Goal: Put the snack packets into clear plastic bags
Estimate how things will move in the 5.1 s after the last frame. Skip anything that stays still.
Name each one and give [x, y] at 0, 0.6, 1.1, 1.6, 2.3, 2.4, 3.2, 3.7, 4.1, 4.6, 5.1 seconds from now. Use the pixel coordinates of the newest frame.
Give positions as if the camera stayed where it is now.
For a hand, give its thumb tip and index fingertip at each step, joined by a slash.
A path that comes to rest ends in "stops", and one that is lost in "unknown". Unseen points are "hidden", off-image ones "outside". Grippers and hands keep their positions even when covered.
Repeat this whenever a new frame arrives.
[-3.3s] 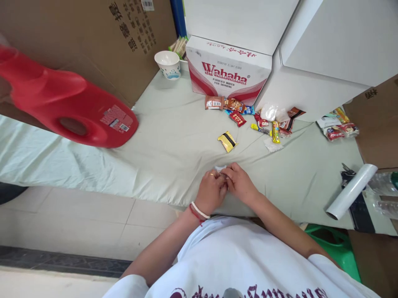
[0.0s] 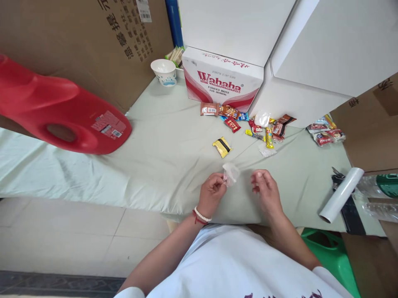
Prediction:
clear plastic bag: [231, 172] [231, 178] [233, 182] [233, 175] [234, 170] [232, 172] [223, 177] [227, 182] [228, 186] stops
pair of yellow snack bars: [262, 136] [262, 136] [262, 136] [262, 136] [262, 136] [262, 136] [262, 136] [262, 136] [261, 134] [251, 133] [237, 159]
left hand: [228, 184]/[225, 189] [227, 178]/[223, 175] [223, 175]/[224, 180] [221, 182]/[216, 166] [227, 169]/[225, 174] [228, 171]/[227, 176] [193, 170]/[190, 174] [208, 184]/[210, 169] [205, 193]/[204, 175] [204, 195]/[203, 178] [204, 191]/[205, 175]
right hand: [250, 175]/[251, 174] [238, 186]/[236, 185] [244, 182]/[245, 172] [247, 174]/[246, 175] [246, 172]/[244, 171] [235, 173]/[236, 171] [257, 166]/[259, 170] [251, 183]/[253, 176] [267, 140]/[270, 141] [256, 137]/[257, 133] [243, 163]/[243, 161]

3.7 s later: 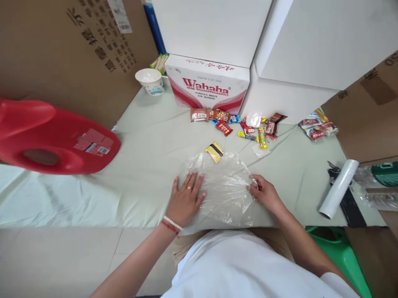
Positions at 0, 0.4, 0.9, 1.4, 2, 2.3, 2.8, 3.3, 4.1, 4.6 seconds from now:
clear plastic bag: [224, 189] [225, 192] [225, 192] [225, 192] [225, 192] [225, 192] [225, 192] [225, 192] [218, 180] [216, 177]
pair of yellow snack bars: [256, 137] [255, 136] [245, 135] [232, 164] [217, 184] stops
yellow snack bar: hidden hidden [261, 119] [261, 119] [255, 121] [254, 121] [265, 110] [208, 182] [216, 181] [216, 181]
left hand: [204, 193]/[204, 177] [202, 203]/[199, 184] [201, 205]/[199, 187] [200, 201]/[200, 183] [197, 200]/[197, 183] [197, 200]/[198, 184] [198, 200]/[199, 185] [197, 200]/[197, 184] [189, 185]/[190, 188] [195, 185]/[200, 179]
right hand: [248, 188]/[249, 180] [261, 141]/[264, 142] [250, 139]/[251, 135] [237, 169]/[237, 167] [260, 121]/[257, 120] [263, 126]/[261, 124] [264, 123]/[268, 118] [216, 192]/[211, 178] [244, 178]/[244, 181] [212, 167]/[212, 161]

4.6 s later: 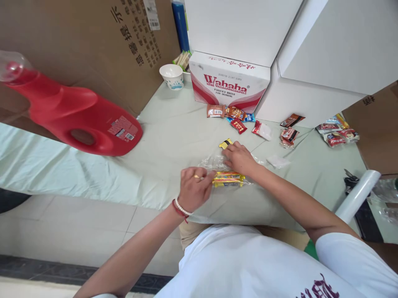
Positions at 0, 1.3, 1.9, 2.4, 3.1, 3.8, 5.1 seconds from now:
clear plastic bag: [227, 172] [232, 179] [242, 181] [243, 183] [230, 176] [231, 174] [340, 141]
pair of yellow snack bars: [228, 180] [224, 181] [233, 181] [233, 180] [229, 176] [231, 173] [342, 141]
yellow snack bar: [228, 175] [223, 177] [234, 175] [234, 176] [229, 172] [231, 171] [341, 140]
left hand: [209, 177]/[213, 172] [205, 170]/[205, 171] [226, 184]/[231, 181] [226, 184]/[230, 179] [228, 184]/[232, 180] [225, 174]/[222, 174] unknown
right hand: [225, 162]/[224, 156] [230, 189]/[220, 188] [252, 169]/[251, 162] [272, 193]/[268, 198] [243, 175]/[239, 177] [228, 186]/[224, 173] [350, 142]/[358, 140]

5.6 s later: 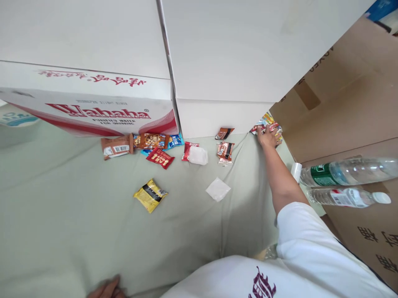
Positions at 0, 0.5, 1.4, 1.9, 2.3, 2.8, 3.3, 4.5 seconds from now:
clear plastic bag: [272, 131] [266, 124] [270, 133] stops
yellow packet with black stripe: [150, 195] [150, 195] [160, 168] [151, 173] stops
brown packet with barcode: [117, 147] [117, 147] [117, 147] [117, 147] [142, 155] [131, 163] stops
dark brown snack packet: [224, 133] [224, 133] [210, 136] [182, 140] stops
orange-brown packet with black stripe: [225, 151] [225, 151] [207, 148] [183, 160] stops
clear plastic bag: hidden hidden hidden hidden [197, 186] [183, 196] [185, 192] [159, 270]
folded clear plastic bag: [198, 155] [198, 155] [198, 155] [169, 181] [194, 186] [205, 197] [210, 175] [210, 175]
right hand: [258, 127]/[267, 125] [266, 121]/[268, 121] [200, 136]/[205, 135] [167, 192]/[169, 189] [201, 194]/[209, 188] [213, 194]/[217, 189] [227, 189]/[226, 185] [178, 269]/[181, 263]

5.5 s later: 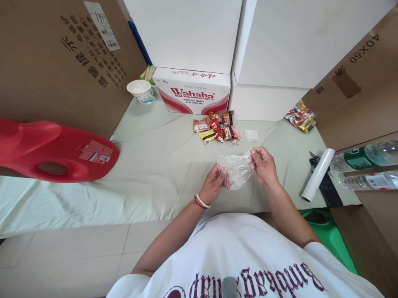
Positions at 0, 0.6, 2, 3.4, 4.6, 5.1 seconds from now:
clear plastic bag: [236, 170] [225, 174] [223, 175] [229, 185] [223, 179] [226, 170]
left hand: [228, 171]/[226, 176] [216, 165]/[212, 172] [221, 164]/[222, 169] [229, 176]/[229, 181] [228, 170]/[226, 172] [204, 168]/[200, 171]
right hand: [251, 151]/[252, 154] [241, 170]/[241, 171] [231, 177]/[224, 174] [230, 161]/[236, 166] [228, 173]/[226, 175] [247, 158]/[248, 161]

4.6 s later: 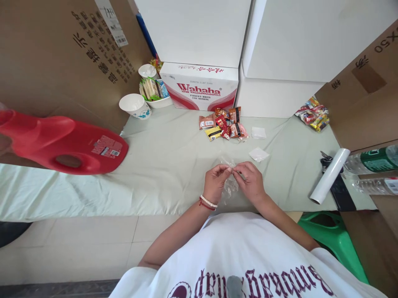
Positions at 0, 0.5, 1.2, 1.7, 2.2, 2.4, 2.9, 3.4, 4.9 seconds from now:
clear plastic bag: [228, 176] [231, 167] [209, 162] [211, 160] [214, 153] [216, 154] [221, 164] [227, 168] [226, 179]
left hand: [233, 168]/[231, 169] [209, 165]/[204, 168] [192, 159]/[191, 161] [188, 157]/[187, 158] [182, 158]/[177, 149] [208, 167]/[214, 150] [202, 205]/[208, 206] [222, 175]/[220, 163] [211, 202]/[212, 175]
right hand: [234, 171]/[232, 173] [253, 156]/[255, 159] [226, 165]/[221, 160] [233, 160]/[232, 160] [241, 158]/[238, 155] [238, 158]/[234, 160] [253, 165]/[251, 169] [242, 174]/[236, 170] [235, 118]/[242, 116]

